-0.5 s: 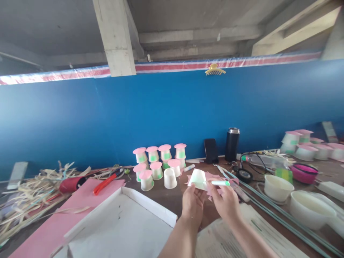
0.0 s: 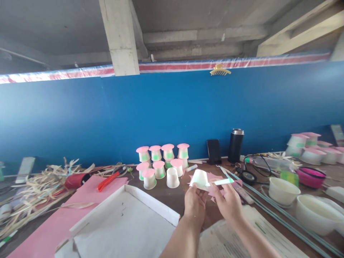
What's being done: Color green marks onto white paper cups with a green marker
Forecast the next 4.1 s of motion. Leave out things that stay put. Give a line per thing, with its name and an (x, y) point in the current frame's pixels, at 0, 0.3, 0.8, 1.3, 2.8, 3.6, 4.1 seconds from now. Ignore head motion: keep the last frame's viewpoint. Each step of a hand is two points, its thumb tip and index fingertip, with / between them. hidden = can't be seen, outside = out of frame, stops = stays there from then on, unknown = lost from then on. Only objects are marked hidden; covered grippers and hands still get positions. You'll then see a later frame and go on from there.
white and green marker: (222, 182) (223, 182) (219, 183) (217, 183) (217, 180) (213, 180) (214, 178)
left hand: (196, 182)/(199, 180) (195, 182)/(198, 180) (196, 183)/(198, 181) (195, 183)/(198, 181) (189, 181)/(189, 178) (192, 181)/(193, 178) (192, 181)/(194, 178)
right hand: (213, 184)/(211, 181) (214, 183)/(212, 180) (211, 185)/(209, 183) (210, 186)/(209, 185) (209, 182)/(207, 178) stops

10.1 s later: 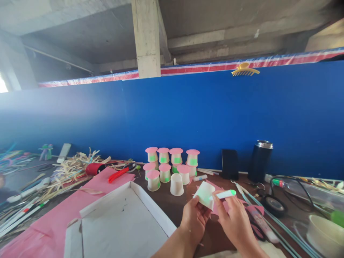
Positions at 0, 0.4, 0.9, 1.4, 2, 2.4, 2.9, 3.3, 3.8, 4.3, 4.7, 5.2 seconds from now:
white and green marker: (224, 195) (224, 196) (223, 196) (223, 195) (233, 194) (228, 195) (228, 194) (225, 195) (227, 194) (227, 194) (225, 194) (232, 196)
right hand: (214, 198)/(214, 196) (216, 198)/(215, 195) (214, 199)/(214, 196) (214, 199)/(214, 196) (222, 196)/(222, 191) (217, 196)/(218, 194) (218, 196)/(218, 194) (216, 198)/(216, 194) (217, 197)/(217, 194) (217, 196)/(217, 194) (216, 197)/(216, 194) (221, 196)/(220, 191)

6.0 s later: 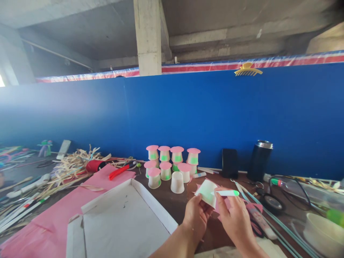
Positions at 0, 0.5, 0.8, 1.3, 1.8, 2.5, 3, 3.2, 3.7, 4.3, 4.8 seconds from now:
white and green marker: (227, 193) (226, 194) (237, 194) (226, 193) (223, 195) (220, 195) (226, 193) (221, 195) (226, 192) (222, 193) (227, 192)
right hand: (217, 195)/(217, 192) (218, 196)/(217, 192) (225, 193)/(224, 189) (217, 196)/(217, 193) (215, 197)/(215, 194) (214, 197)/(213, 194) (218, 196)/(217, 193) (216, 198)/(214, 195) (218, 196)/(217, 194) stops

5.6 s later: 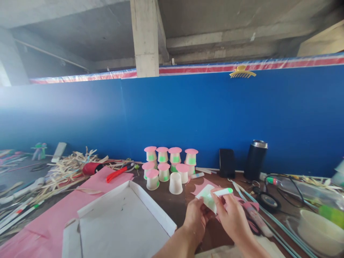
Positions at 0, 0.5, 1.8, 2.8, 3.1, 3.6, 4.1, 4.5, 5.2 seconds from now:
white paper cup: (207, 196) (205, 195) (204, 188) stops
left hand: (203, 196)/(208, 194) (202, 195)/(207, 194) (204, 194)/(204, 188) (206, 195)/(206, 187) (205, 194)/(206, 189) (208, 196)/(208, 188) (209, 196)/(209, 189) (207, 196)/(207, 192) (206, 197)/(207, 192)
right hand: (214, 195)/(214, 196) (213, 196)/(213, 196) (217, 195)/(215, 188) (214, 194)/(213, 188) (214, 195)/(214, 192) (213, 195)/(215, 198) (213, 196)/(213, 195) stops

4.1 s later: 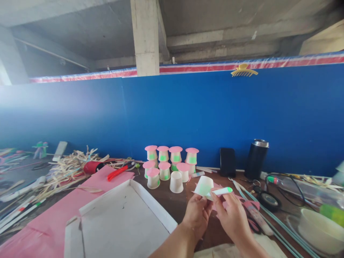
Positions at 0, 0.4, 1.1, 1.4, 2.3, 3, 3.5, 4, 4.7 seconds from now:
white and green marker: (221, 191) (222, 192) (222, 192) (220, 193) (233, 193) (227, 193) (221, 193) (222, 193) (228, 192)
left hand: (210, 195)/(210, 188) (209, 195)/(208, 190) (207, 195)/(208, 191) (206, 194)/(207, 190) (202, 192)/(203, 191) (202, 191)/(204, 190) (203, 191)/(204, 190) (203, 191)/(205, 190) (207, 193)/(209, 191)
right hand: (214, 195)/(214, 194) (214, 195)/(213, 192) (214, 195)/(214, 192) (213, 196)/(212, 193) (221, 192)/(218, 186) (216, 193)/(215, 188) (213, 195)/(213, 191) (214, 195)/(213, 192) (217, 192)/(216, 188)

